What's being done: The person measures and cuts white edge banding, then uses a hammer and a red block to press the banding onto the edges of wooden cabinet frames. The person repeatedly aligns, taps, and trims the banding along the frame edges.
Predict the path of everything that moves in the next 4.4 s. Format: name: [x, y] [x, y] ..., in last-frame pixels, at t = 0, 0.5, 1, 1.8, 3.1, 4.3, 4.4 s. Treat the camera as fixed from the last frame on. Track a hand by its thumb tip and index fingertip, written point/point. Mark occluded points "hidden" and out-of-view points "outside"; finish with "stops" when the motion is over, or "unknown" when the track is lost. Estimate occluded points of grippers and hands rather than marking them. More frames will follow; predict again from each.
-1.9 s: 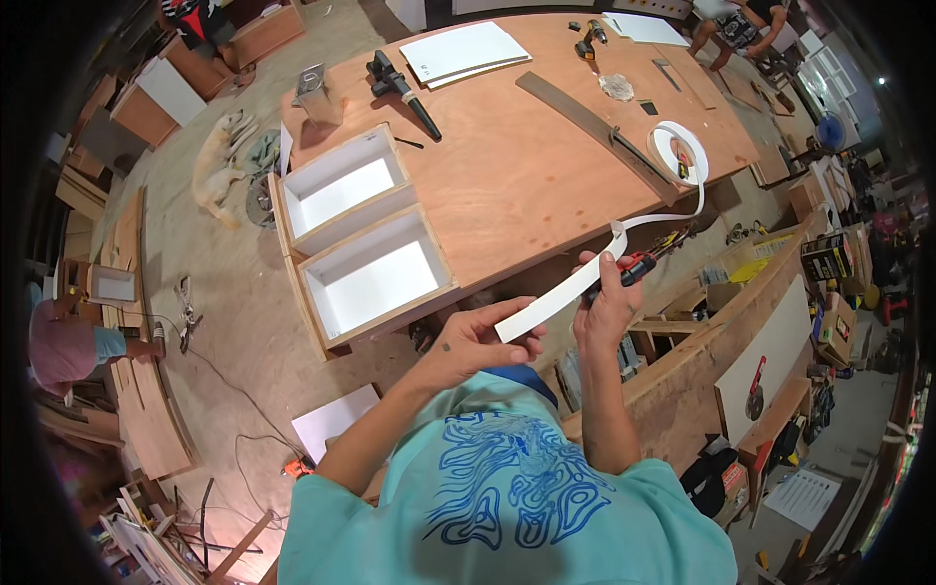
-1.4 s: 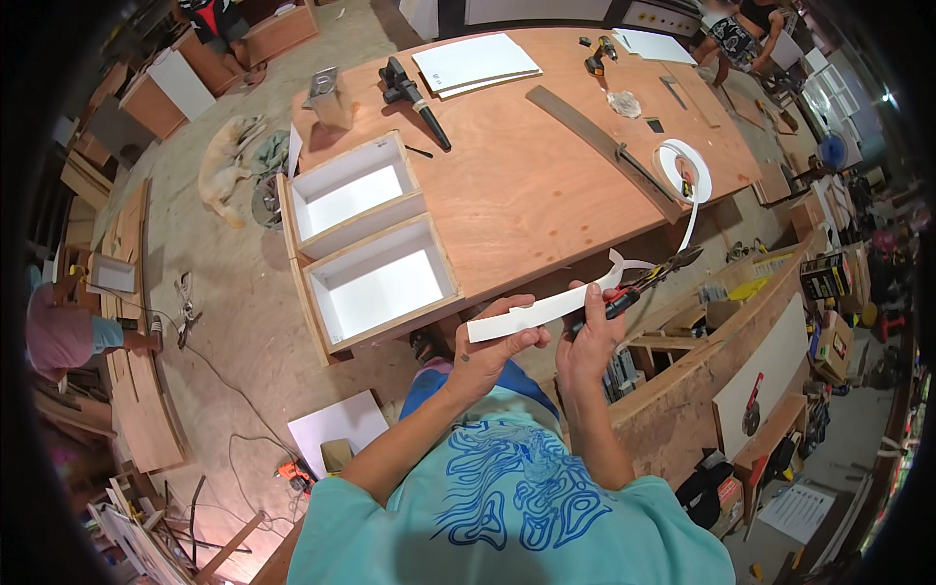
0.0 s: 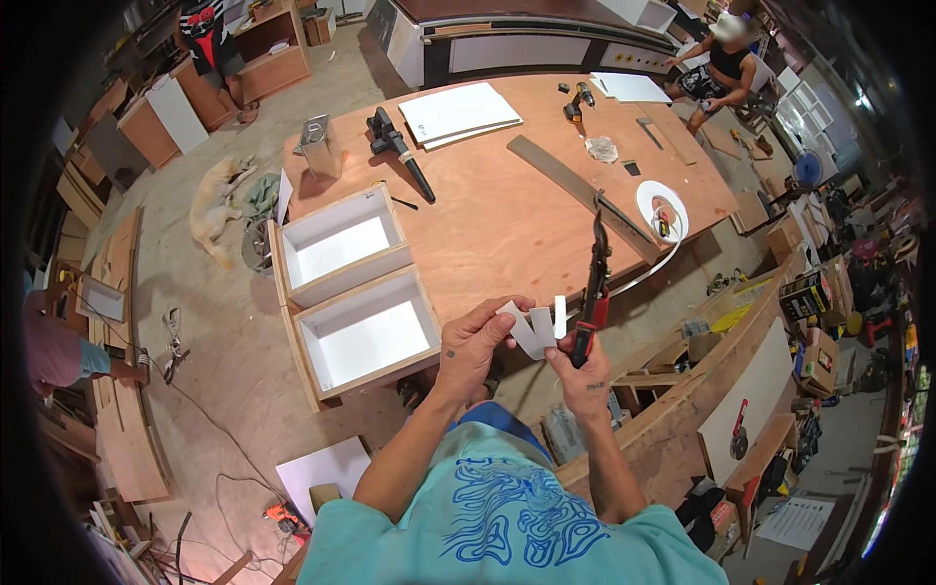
red-handled tin snips: [595, 285] [567, 275] [559, 274] [532, 253] [534, 300] [645, 302] [653, 303]
long white edge banding trailing from a roll: [638, 279] [640, 301] [664, 309] [653, 292] [628, 291] [697, 303] [701, 305]
cut strip of white edge banding: [524, 331] [529, 336] [512, 341] [479, 302] [468, 322] [620, 330] [625, 329]
left hand: [509, 314]/[521, 302] [518, 327]/[525, 307] [486, 337]/[493, 313] [449, 294]/[439, 275] [430, 305]/[438, 290] [610, 317]/[610, 308] [613, 317]/[612, 308]
right hand: [549, 348]/[563, 340] [540, 348]/[552, 342] [532, 352]/[539, 335] [493, 321]/[507, 299] [502, 352]/[513, 338] [614, 337]/[628, 321] [621, 337]/[635, 325]

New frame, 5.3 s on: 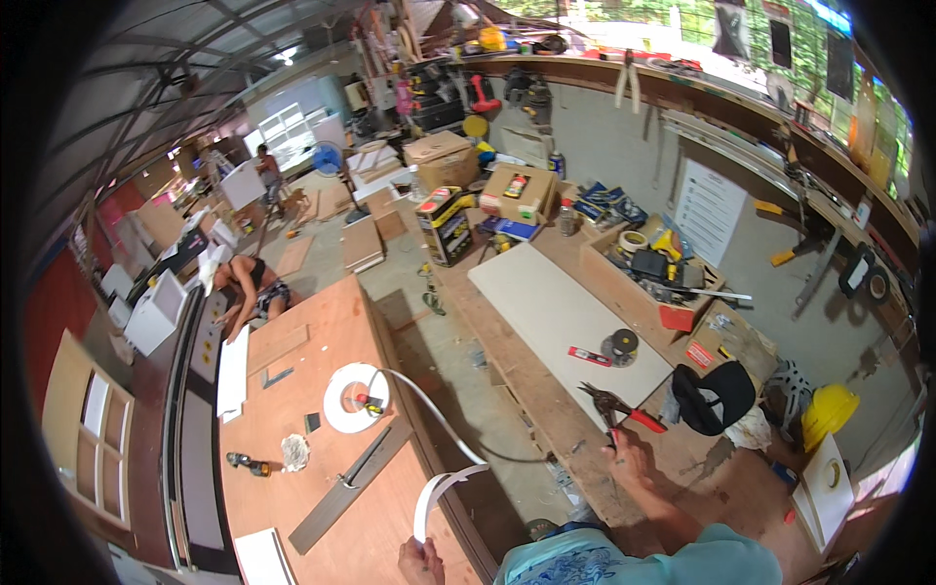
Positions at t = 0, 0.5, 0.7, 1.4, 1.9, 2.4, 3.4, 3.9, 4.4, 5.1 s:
long white edge banding trailing from a roll: [450, 431] [437, 458] [427, 471] [431, 451] [418, 458] [394, 517] [413, 553] outside outside outside
cut strip of white edge banding: [426, 502] [438, 528] [465, 518] [457, 533] [441, 561] outside outside outside outside outside
left hand: [425, 540]/[424, 544] [443, 559]/[443, 560] [464, 556]/[463, 555] outside outside outside outside outside outside outside
right hand: [605, 449]/[620, 427] [581, 464]/[592, 443] [498, 540]/[497, 539] [446, 496]/[439, 495] [419, 532]/[408, 529] outside outside [434, 567]/[428, 567] outside outside

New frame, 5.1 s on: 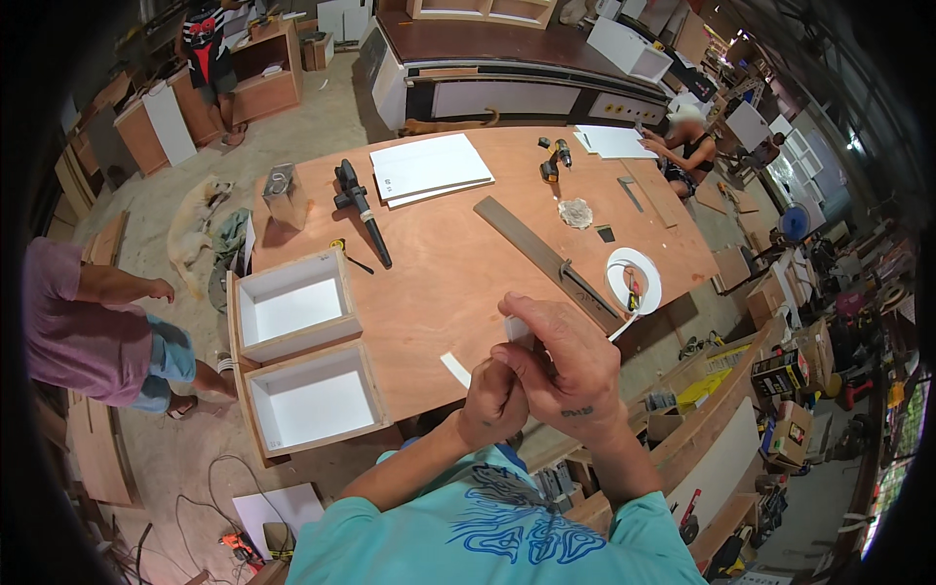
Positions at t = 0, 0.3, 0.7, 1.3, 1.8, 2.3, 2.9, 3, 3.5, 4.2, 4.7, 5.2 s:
long white edge banding trailing from a roll: [620, 331] [618, 327] [622, 319] [638, 325] [597, 368] [576, 394] [612, 403] [615, 390] [628, 344] [590, 294] [631, 292] [654, 310]
cut strip of white edge banding: [515, 331] [521, 331] [521, 359] [536, 361] [497, 319] [439, 361] [454, 384] [459, 375] [499, 325] [516, 325] [539, 315] [520, 329]
left hand: [527, 366]/[542, 360] [534, 369]/[542, 364] [518, 381]/[540, 380] [540, 385]/[555, 383] [490, 302]/[515, 305] [385, 305]/[406, 309] [349, 311]/[365, 312] [342, 301]/[358, 302] [387, 249]/[402, 250] [442, 287]/[455, 282] [479, 292]/[489, 288] [506, 303]/[491, 298]
right hand: [509, 350]/[515, 302] [516, 344]/[519, 301] [533, 357]/[513, 318] [549, 357]/[528, 330] [510, 378]/[504, 335] [489, 415]/[489, 402] [513, 415]/[519, 422] [521, 400]/[526, 406] [570, 367]/[563, 365] [587, 322]/[581, 318] [565, 323]/[561, 329] [562, 339]/[559, 346]

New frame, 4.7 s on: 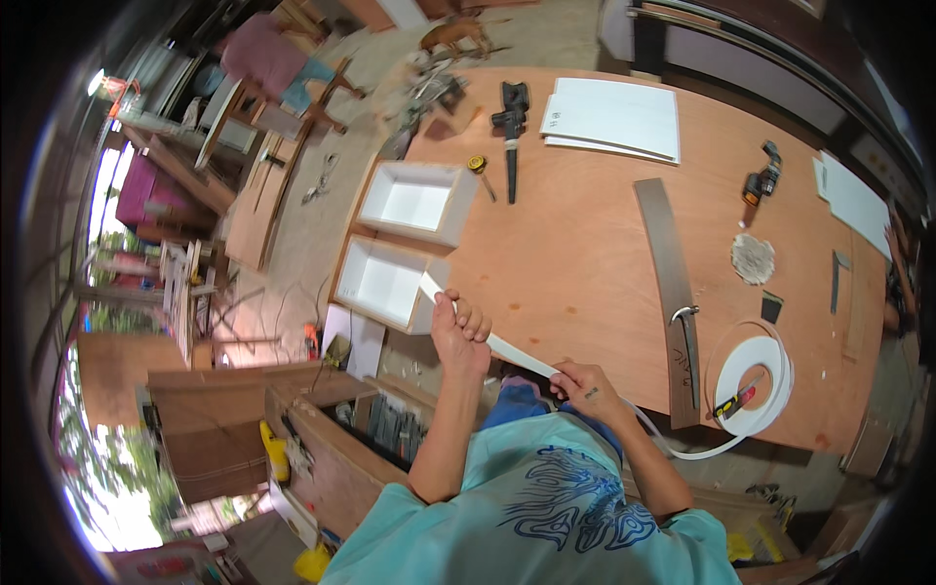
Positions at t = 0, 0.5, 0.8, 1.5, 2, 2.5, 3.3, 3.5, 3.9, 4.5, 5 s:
long white edge banding trailing from a roll: [643, 420] [635, 463] [595, 463] [623, 385] [618, 380] [613, 369] [584, 353] [581, 352] [580, 349] [607, 360] [620, 378]
cut strip of white edge banding: [509, 352] [496, 349] [487, 335] [528, 345] [525, 334] stops
left hand: [433, 296]/[453, 296] [445, 321]/[453, 306] [433, 304]/[446, 292] [476, 324]/[475, 325] [532, 354]/[542, 342] [496, 328]/[506, 316] [514, 329]/[515, 325] [513, 329]/[515, 325] [510, 325]/[512, 319] [501, 323]/[505, 316] [500, 320]/[499, 315]
right hand: [555, 380]/[550, 381] [561, 389]/[558, 392] [552, 382]/[549, 388] [576, 370]/[576, 367] [571, 357]/[573, 353] [576, 360]/[578, 353] [561, 349]/[560, 339] [558, 347]/[557, 336] [558, 346]/[556, 336] [541, 342]/[544, 339] [540, 345]/[547, 339]

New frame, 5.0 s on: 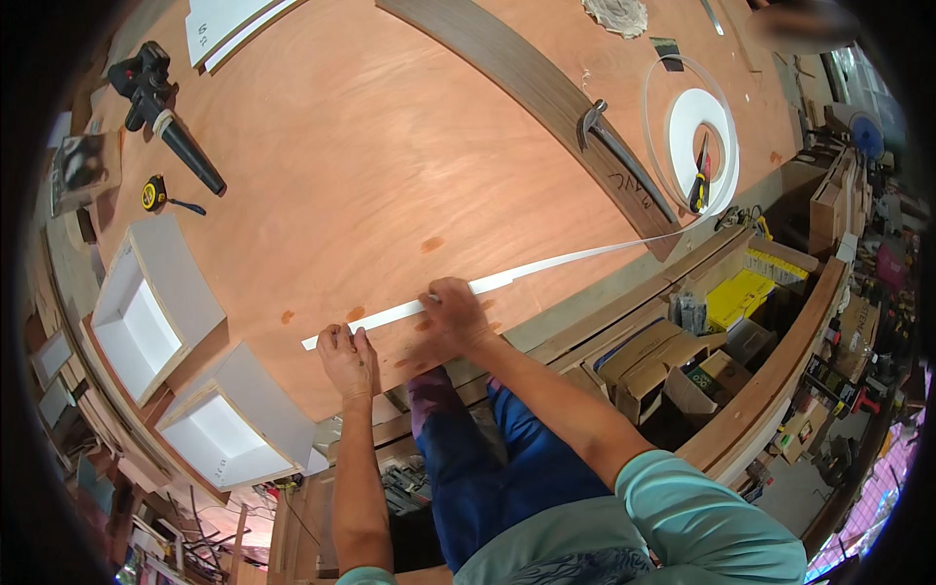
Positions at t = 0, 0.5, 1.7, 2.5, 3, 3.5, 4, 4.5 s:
long white edge banding trailing from a roll: [563, 259] [572, 255] [551, 266] [559, 266] [560, 268] [581, 275] [559, 279] [559, 279]
cut strip of white edge banding: [405, 310] [442, 297] [407, 312] [393, 317] [383, 318] [360, 330] stops
flat metal blade with red grip: [703, 161] [703, 161] [682, 210] [657, 441] [528, 364] [372, 262] [325, 231] [327, 271]
left hand: [357, 333]/[348, 327] [347, 334]/[339, 331] [361, 330]/[352, 333] [376, 311]/[370, 310] [375, 313]/[371, 308] [384, 324]/[365, 312] stops
right hand: [431, 312]/[431, 298] [598, 226]/[605, 223] [670, 241]/[663, 239] [649, 456]/[655, 437] [646, 410]/[648, 388] [388, 308]/[381, 288] [322, 258]/[319, 249] [335, 276]/[316, 284]

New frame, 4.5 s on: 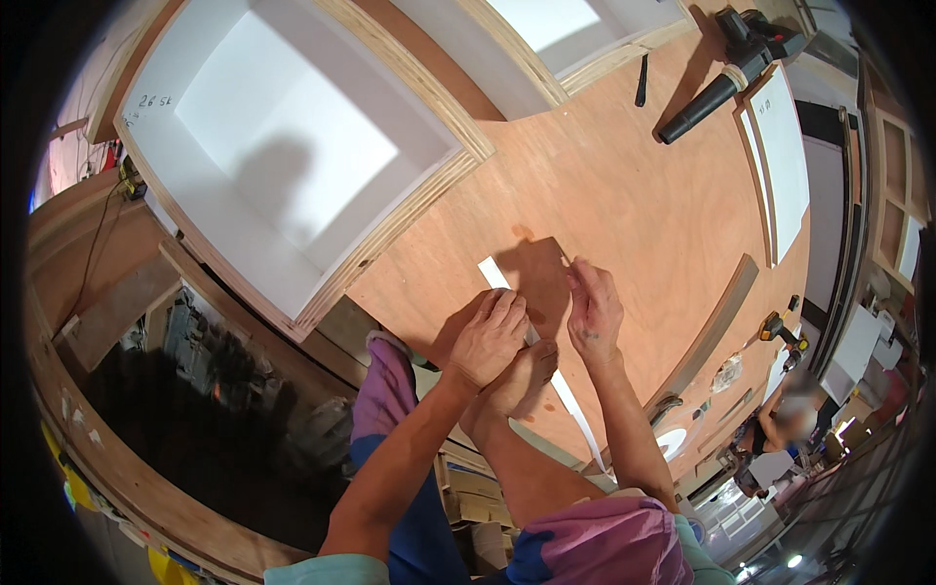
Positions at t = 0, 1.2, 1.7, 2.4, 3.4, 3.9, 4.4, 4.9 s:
cut strip of white edge banding: [532, 338] [556, 388] [558, 390] [566, 353] stops
flat metal blade with red grip: [570, 268] [511, 309] [512, 309] [508, 291] [543, 280] [550, 285] [542, 278] [528, 279]
claw hammer: [660, 411] [660, 411] [660, 411] [660, 411] [660, 411] [652, 422] [660, 416] [617, 398]
left hand: [516, 333]/[521, 309] [548, 344]/[534, 289] [549, 344]/[534, 288] [497, 330]/[486, 298] [480, 287]/[496, 264] [475, 276]/[498, 253] [472, 278]/[493, 255] [487, 277]/[501, 255]
right hand: [576, 285]/[573, 272] [524, 320]/[516, 299] [527, 320]/[518, 299] [530, 301]/[509, 278] [651, 417]/[657, 415] [644, 425]/[658, 420] [647, 419]/[652, 417] [597, 410]/[607, 401]

